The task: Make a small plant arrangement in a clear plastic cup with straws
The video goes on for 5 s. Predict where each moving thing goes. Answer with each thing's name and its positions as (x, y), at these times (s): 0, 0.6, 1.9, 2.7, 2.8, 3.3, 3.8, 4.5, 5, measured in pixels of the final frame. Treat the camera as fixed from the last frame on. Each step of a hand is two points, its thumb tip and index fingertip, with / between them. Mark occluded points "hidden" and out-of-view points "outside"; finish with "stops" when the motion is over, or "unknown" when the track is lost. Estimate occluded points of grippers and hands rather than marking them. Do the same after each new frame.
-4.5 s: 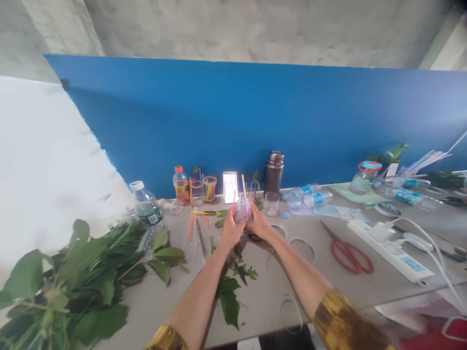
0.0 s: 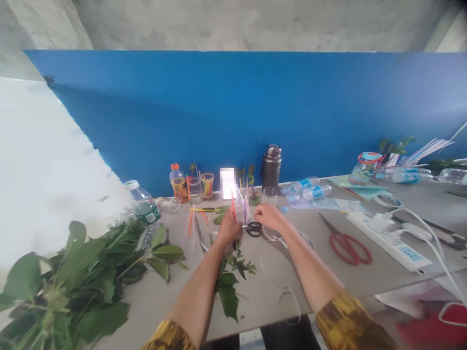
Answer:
small black scissors: (251, 228) (251, 228) (251, 228) (251, 228) (251, 228) (251, 228) (251, 228) (250, 230) (260, 235)
right hand: (258, 218)/(254, 220) (254, 216)/(251, 215) (254, 217)/(251, 217) (254, 216)/(253, 216) (253, 216)/(253, 216) (254, 218)/(251, 217) (260, 214)/(256, 215) (258, 233)/(253, 229) (272, 242)/(267, 240)

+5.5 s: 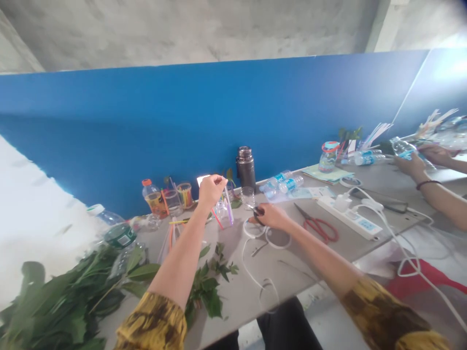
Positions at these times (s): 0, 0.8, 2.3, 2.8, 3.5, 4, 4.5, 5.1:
purple straw: (229, 206) (230, 207) (221, 212) (221, 212) (221, 212) (221, 212) (223, 211) (226, 210)
small black scissors: (256, 211) (240, 209) (257, 222) (253, 221) stops
short pale blue straw piece: hidden hidden (204, 213) (205, 216) (199, 214) (198, 213) (210, 214) (215, 213)
left hand: (226, 180)/(226, 184) (227, 181)/(226, 188) (206, 217)/(205, 216) (210, 223)/(209, 224) (209, 223)/(206, 226) (206, 220)/(205, 223) (214, 222)/(212, 220) (218, 225)/(218, 223)
right hand: (252, 219)/(260, 218) (242, 214)/(245, 215) (263, 224)/(265, 218) (259, 214)/(260, 218) (214, 233)/(216, 241) (221, 227)/(224, 234) unknown

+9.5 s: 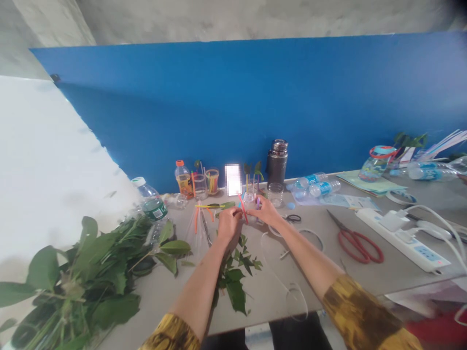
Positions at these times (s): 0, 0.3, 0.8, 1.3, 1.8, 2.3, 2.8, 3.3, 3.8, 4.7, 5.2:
left hand: (241, 214)/(245, 214) (241, 214)/(245, 214) (240, 215)/(244, 216) (235, 217)/(239, 203) (247, 217)/(242, 203) (246, 216)/(244, 205) (248, 216)/(245, 206) (250, 216)/(249, 203) stops

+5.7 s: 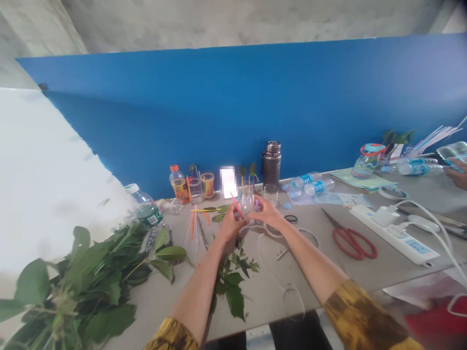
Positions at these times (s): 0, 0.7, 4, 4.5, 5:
purple straw: (255, 203) (244, 208) (238, 206) stops

